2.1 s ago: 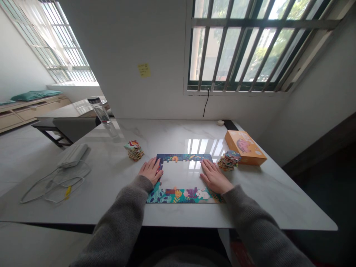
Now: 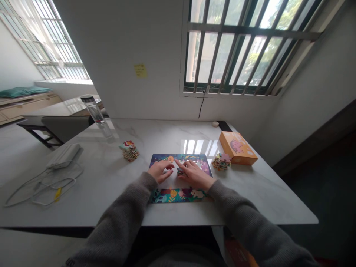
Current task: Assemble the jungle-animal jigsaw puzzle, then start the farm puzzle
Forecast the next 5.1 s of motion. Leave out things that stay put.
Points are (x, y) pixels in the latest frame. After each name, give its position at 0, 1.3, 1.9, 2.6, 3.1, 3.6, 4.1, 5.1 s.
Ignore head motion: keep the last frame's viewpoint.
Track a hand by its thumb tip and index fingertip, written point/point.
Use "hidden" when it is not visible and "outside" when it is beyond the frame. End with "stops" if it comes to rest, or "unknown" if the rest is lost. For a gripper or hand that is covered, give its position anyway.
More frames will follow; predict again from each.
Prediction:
left hand: (172, 171)/(174, 169) (177, 171)/(180, 168) (176, 172)/(180, 169) (180, 181)/(182, 170) stops
right hand: (179, 177)/(174, 159) (224, 162)/(224, 159) (210, 165)/(212, 164) (189, 177)/(187, 173) (226, 164)/(220, 157) (228, 164)/(222, 158) (223, 162)/(218, 161) (200, 174)/(194, 164)

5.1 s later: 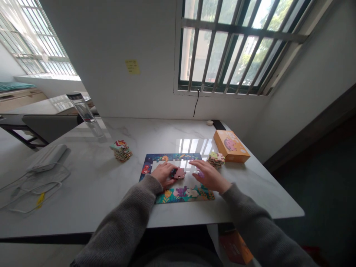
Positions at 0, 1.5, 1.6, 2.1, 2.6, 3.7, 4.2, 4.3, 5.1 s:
reddish-brown puzzle piece: (180, 174) (178, 180) (178, 180) (179, 173) (180, 174) (180, 174) (180, 171) (181, 167) (178, 166)
reddish-brown puzzle piece with dark edge: hidden (174, 169) (173, 168) (139, 164) (133, 165) (169, 169) (168, 173) stops
left hand: (174, 180)/(178, 171) (169, 172)/(170, 170) (168, 171)/(170, 169) (135, 168)/(135, 167) (132, 174)/(129, 169) (166, 174)/(167, 169) (169, 172)/(172, 165) (177, 174)/(178, 160) (176, 174)/(173, 163)
right hand: (195, 173)/(189, 164) (183, 185)/(182, 175) (183, 185)/(183, 175) (184, 172)/(180, 167) (184, 171)/(180, 169) (185, 171)/(180, 167) (183, 167)/(181, 169) (185, 162)/(184, 165) (182, 172)/(177, 163)

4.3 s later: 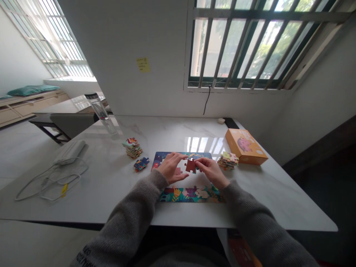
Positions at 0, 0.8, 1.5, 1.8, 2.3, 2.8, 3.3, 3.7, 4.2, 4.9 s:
reddish-brown puzzle piece: (191, 166) (191, 165) (192, 170) (189, 174) (188, 175) (189, 176) (189, 179) stops
dark blue puzzle piece: (141, 162) (141, 162) (141, 162) (141, 162) (141, 162) (141, 162) (143, 162) (143, 161) (189, 159) (190, 166)
left hand: (186, 173)/(188, 159) (185, 173)/(183, 162) (173, 178)/(179, 166) (173, 174)/(178, 168) (173, 174)/(178, 167) (175, 175)/(178, 171) (142, 166)/(141, 160) (142, 165)/(142, 159) (186, 166)/(186, 163) (186, 169)/(187, 161)
right hand: (195, 162)/(194, 164) (192, 172)/(187, 162) (195, 166)/(193, 164) (194, 170)/(193, 170) (194, 171)/(189, 169) (193, 172)/(190, 170) (193, 172)/(189, 170) (193, 172)/(189, 170) (194, 162)/(194, 170) (191, 167)/(194, 171)

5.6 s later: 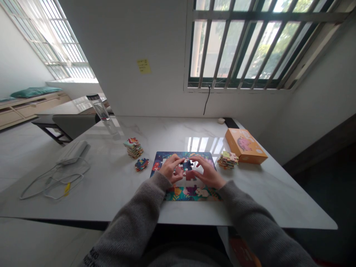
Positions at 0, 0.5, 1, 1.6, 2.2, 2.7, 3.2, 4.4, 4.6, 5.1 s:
reddish-brown puzzle piece with dark edge: (180, 173) (180, 173) (175, 177) stops
dark blue puzzle piece: (187, 165) (188, 168) (187, 176) (184, 169) (176, 163) stops
blue patterned puzzle piece: (142, 164) (142, 164) (142, 164) (142, 164) (142, 164) (142, 164) (142, 164) (150, 167) (159, 168) (164, 163)
left hand: (179, 170)/(186, 159) (180, 174)/(185, 161) (174, 179)/(178, 175) (166, 160)/(170, 157) (170, 165)/(172, 159) (171, 166)/(173, 160) (173, 165)/(174, 159) (149, 172)/(152, 165) (158, 172)/(163, 168) (163, 166)/(169, 163)
right hand: (192, 170)/(188, 160) (191, 172)/(189, 166) (192, 181)/(190, 176) (188, 172)/(187, 168) (179, 167)/(179, 163) stops

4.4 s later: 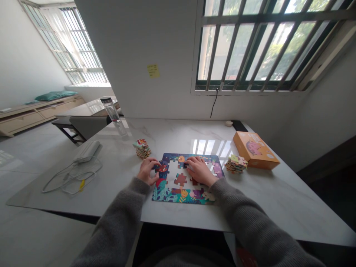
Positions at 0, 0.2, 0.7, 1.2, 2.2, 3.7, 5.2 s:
reddish-brown puzzle piece with dark edge: (181, 179) (181, 179) (181, 179) (181, 179) (181, 179) (180, 175) (171, 172)
blue patterned puzzle piece: (158, 168) (166, 169) (171, 164) (170, 164) (172, 165) hidden hidden
left hand: (157, 173)/(160, 166) (165, 173)/(170, 169) (170, 168)/(175, 165) (170, 166)/(175, 163) (172, 168)/(178, 165) (174, 172)/(176, 171) (165, 168)/(169, 171)
right hand: (188, 168)/(184, 164) (188, 168)/(184, 163) (188, 168)/(184, 164) (188, 168)/(184, 164) (188, 168)/(184, 163) (183, 181)/(183, 174) (175, 176)/(171, 173)

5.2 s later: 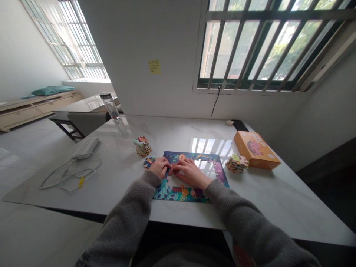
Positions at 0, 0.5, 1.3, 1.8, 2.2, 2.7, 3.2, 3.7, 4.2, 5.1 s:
reddish-brown puzzle piece: (195, 180) (195, 180) (195, 180) (195, 180) (195, 180) (195, 180) (196, 178) (190, 175) (181, 172) (183, 170)
left hand: (165, 167)/(170, 169) (170, 172)/(172, 172) (170, 173)/(172, 173) (165, 173)/(169, 174) (171, 174)/(173, 168) (172, 173)/(173, 169) (171, 172)/(174, 169) (177, 170)/(179, 169) (179, 178)/(182, 166) (177, 173)/(179, 164)
right hand: (176, 175)/(172, 172) (176, 175)/(173, 172) (176, 174)/(173, 172) (177, 177)/(170, 177) (183, 172)/(178, 173) (189, 170)/(185, 168) (202, 183)/(201, 175) (194, 175)/(195, 173) (186, 170)/(187, 168) (185, 171)/(185, 164)

